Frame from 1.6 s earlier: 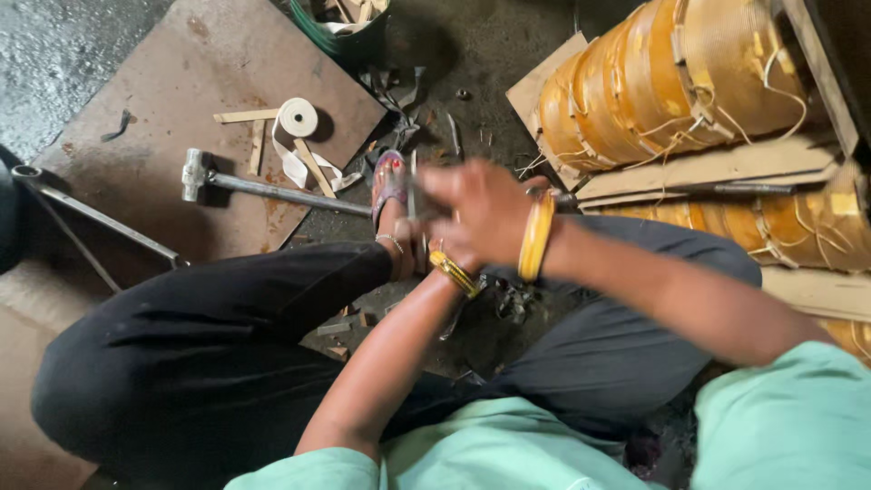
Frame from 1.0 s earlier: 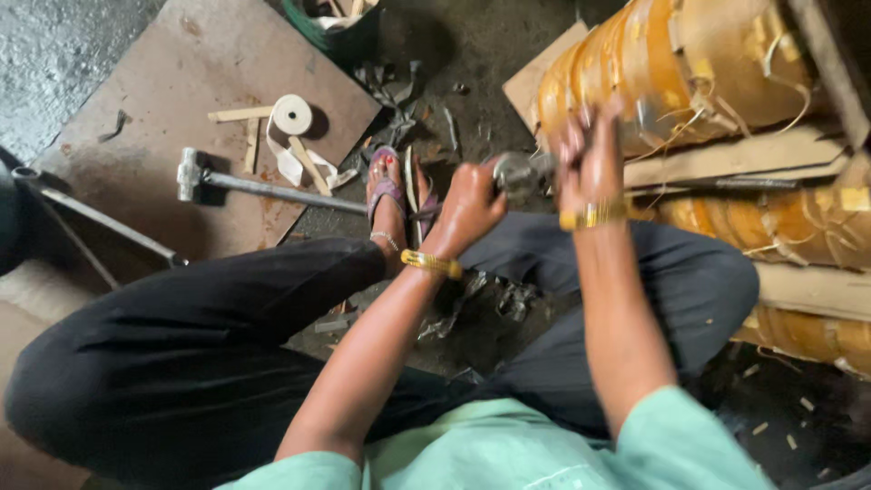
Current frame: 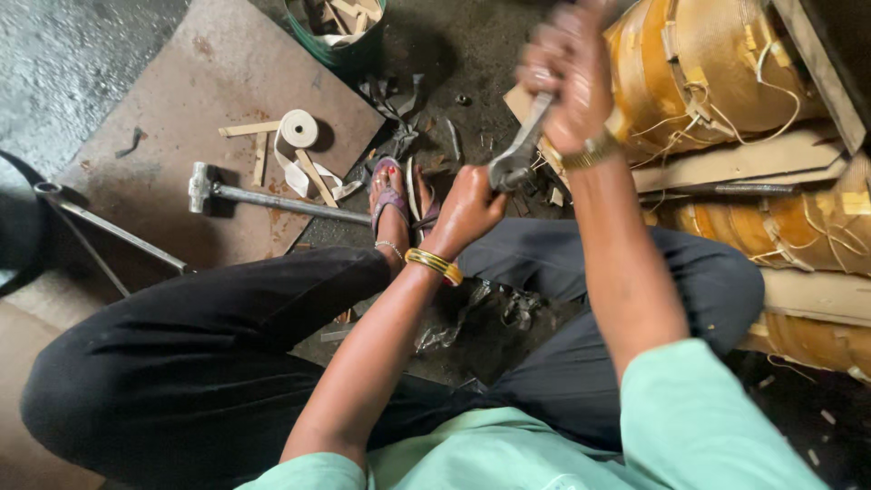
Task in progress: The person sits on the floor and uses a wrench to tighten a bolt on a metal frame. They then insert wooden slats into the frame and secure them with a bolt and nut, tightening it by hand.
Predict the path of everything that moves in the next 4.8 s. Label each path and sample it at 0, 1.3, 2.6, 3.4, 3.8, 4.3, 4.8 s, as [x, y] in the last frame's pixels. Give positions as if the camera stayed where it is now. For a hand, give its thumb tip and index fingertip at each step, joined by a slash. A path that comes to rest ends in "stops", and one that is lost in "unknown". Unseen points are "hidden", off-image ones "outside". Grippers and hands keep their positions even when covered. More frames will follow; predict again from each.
steel open-ended wrench: [540, 109] [583, 186] [384, 151] [575, 200] [574, 172] [577, 179] [578, 184]
left hand: [504, 197]/[501, 183] [500, 190]/[513, 163] [481, 191]/[483, 182] [492, 192]/[501, 165] [496, 196]/[505, 159] [504, 199]/[514, 155] [509, 199]/[519, 158]
right hand: [577, 40]/[568, 72] [684, 168]/[638, 185] [341, 164]/[345, 118] [664, 166]/[626, 183] [668, 152]/[624, 165] [667, 157]/[626, 169] [662, 167]/[624, 174]

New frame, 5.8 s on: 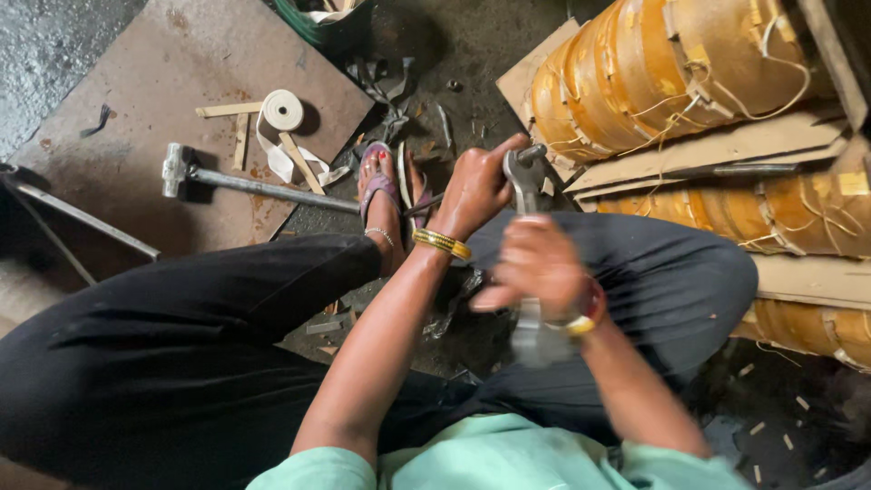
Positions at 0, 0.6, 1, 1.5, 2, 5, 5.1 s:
steel open-ended wrench: [532, 252] [484, 100] [594, 209] [430, 187] [580, 132] [480, 72] [402, 166]
long threaded metal rod: [483, 178] [482, 186] [483, 174] [485, 181] [487, 188] [472, 159] [472, 156]
small metal nut: [525, 159] [527, 166] [526, 158] [528, 164] [530, 168] [507, 142] [505, 138]
left hand: [510, 179]/[521, 136] [508, 185]/[501, 179] [504, 174]/[520, 134] [506, 184]/[505, 166] [509, 187]/[520, 160] [493, 165]/[482, 152] [491, 165]/[486, 140]
right hand: [484, 292]/[497, 266] [447, 63]/[453, 80] [656, 226]/[612, 218] [426, 201]/[423, 175] [643, 62]/[623, 102] outside [385, 183]/[384, 152]

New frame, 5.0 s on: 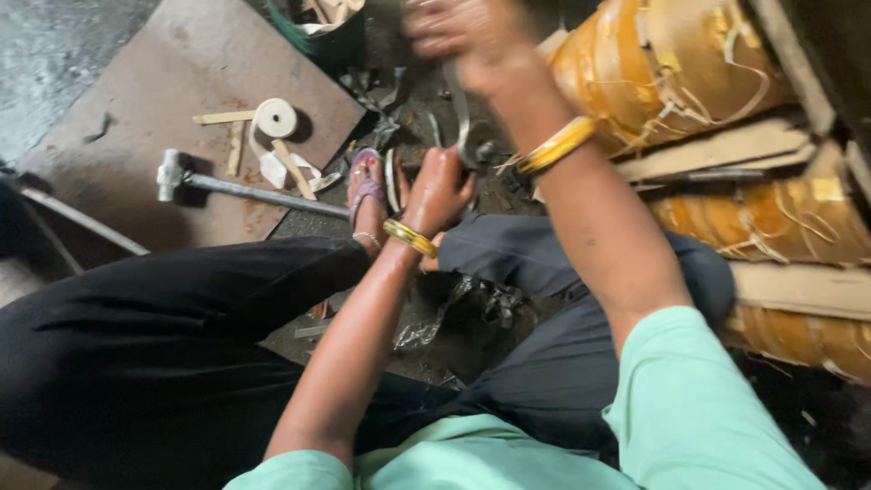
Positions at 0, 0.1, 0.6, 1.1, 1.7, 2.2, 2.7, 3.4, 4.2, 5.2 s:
steel open-ended wrench: [453, 82] [363, 172] [522, 73] [556, 186] [427, 192] [417, 51] [534, 103] [527, 61] [418, 50] [514, 133]
long threaded metal rod: [456, 166] [455, 164] [452, 154] [442, 151] [413, 144] [433, 156] [449, 162] [443, 155] [447, 154] [451, 154]
small metal nut: [482, 150] [482, 146] [482, 133] [473, 128] [429, 116] [449, 131] [470, 135] [464, 128] [463, 122] [467, 129]
left hand: [476, 172]/[465, 159] [475, 172]/[468, 148] [473, 165]/[477, 138] [467, 159]/[464, 121] [444, 155]/[432, 132] [455, 156]/[441, 128] [463, 161]/[457, 126] [463, 158]/[453, 128] [462, 158]/[448, 145] [470, 152]/[459, 137]
right hand: outside [344, 188]/[346, 159] outside/[566, 18] [599, 216]/[580, 212] [419, 310]/[403, 267] outside [612, 12]/[590, 24] outside outside [451, 125]/[480, 105]

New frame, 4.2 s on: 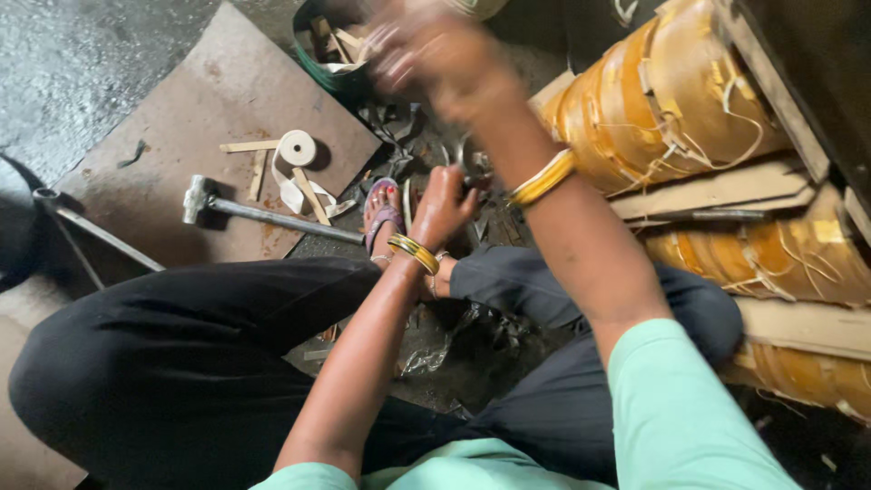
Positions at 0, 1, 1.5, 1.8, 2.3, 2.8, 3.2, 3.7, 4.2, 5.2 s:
steel open-ended wrench: [438, 95] [526, 171] [540, 157] [536, 142] [541, 149] [527, 148] [523, 132] [547, 166] [536, 174] [545, 150]
long threaded metal rod: [460, 186] [464, 187] [472, 185] [471, 179] [473, 171] [474, 170] [474, 164] [475, 187] stops
small metal nut: [478, 161] [482, 166] [484, 173] [486, 166] [493, 146] hidden hidden hidden hidden hidden
left hand: [474, 190]/[461, 178] [482, 186]/[472, 172] [488, 185]/[500, 151] [487, 181]/[493, 154] [489, 170]/[494, 148] [491, 168]/[494, 153] [492, 164]/[498, 140] [492, 187]/[502, 157] [493, 183]/[495, 161] [496, 184]/[507, 161]
right hand: [364, 8]/[354, 8] [467, 162]/[494, 145] [507, 175]/[490, 153] [488, 173]/[498, 136] [529, 160]/[486, 150] [507, 156]/[494, 124] [505, 147]/[496, 124] [528, 183]/[477, 164] [521, 180]/[492, 154] [503, 171]/[512, 141]

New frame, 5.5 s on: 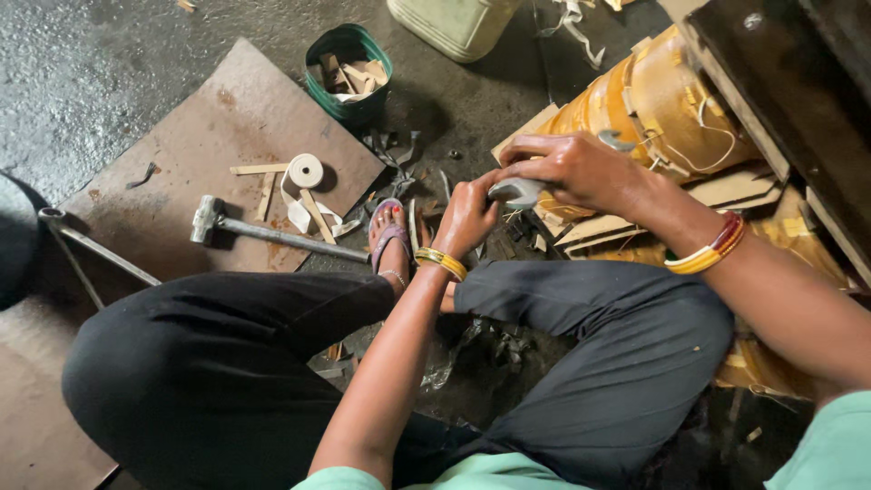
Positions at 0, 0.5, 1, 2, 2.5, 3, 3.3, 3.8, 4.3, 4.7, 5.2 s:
steel open-ended wrench: [561, 169] [550, 172] [555, 172] [556, 173] [497, 174] [471, 231] stops
long threaded metal rod: [485, 199] [491, 195] [490, 196] [489, 196] [473, 188] [459, 142] [620, 221] [732, 411] [729, 390] [718, 387] [780, 406]
left hand: [497, 203]/[509, 175] [498, 200]/[505, 180] [497, 201]/[509, 177] [495, 202]/[506, 173] [492, 186]/[488, 166] [478, 140]/[479, 129] [703, 199]/[704, 222] [747, 353]/[760, 335] [699, 336]/[741, 298] [709, 324]/[769, 322] [679, 314]/[724, 323]
right hand: [539, 184]/[500, 173] [524, 186]/[517, 164] [515, 185]/[518, 159] [549, 185]/[515, 165] [470, 183]/[474, 172] [498, 193]/[497, 191] [586, 278]/[601, 245] [693, 387]/[697, 380] [691, 371]/[696, 361] [688, 366]/[691, 356] [722, 366]/[725, 359]

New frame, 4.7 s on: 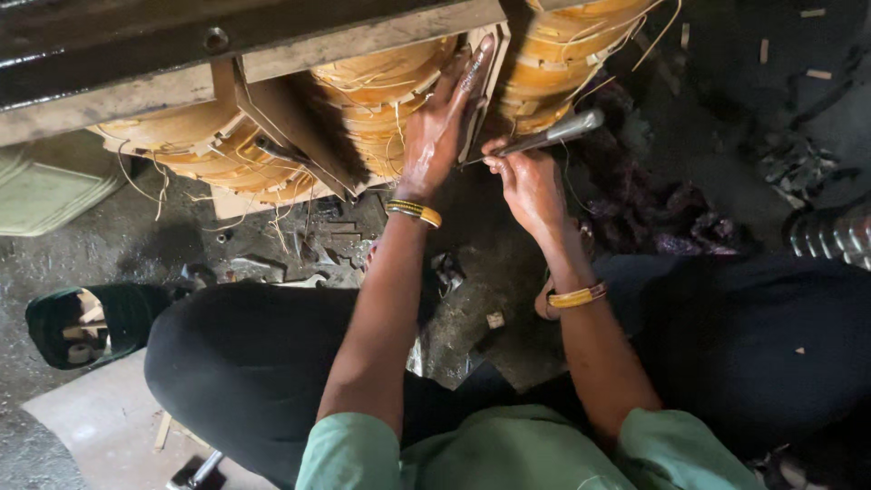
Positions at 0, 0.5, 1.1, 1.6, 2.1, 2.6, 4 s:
long threaded metal rod: [531, 142] [562, 115] [572, 135] [517, 118] [512, 93] [516, 110] [492, 78]
brown cardboard divider sheet: [490, 82] [489, 73] [499, 74] [508, 69] [506, 63] [505, 66] [518, 60]
left hand: [469, 105]/[479, 58] [450, 122]/[474, 88] [448, 122]/[485, 80] [458, 123]/[486, 82] [458, 118]/[483, 79] [463, 120]/[487, 79] [471, 112]/[468, 91]
right hand: [496, 157]/[487, 149] [496, 145]/[490, 138] [515, 144]/[508, 139] [487, 138]/[491, 137] [488, 130]/[491, 116] [488, 133]/[490, 129] [462, 112]/[467, 116]

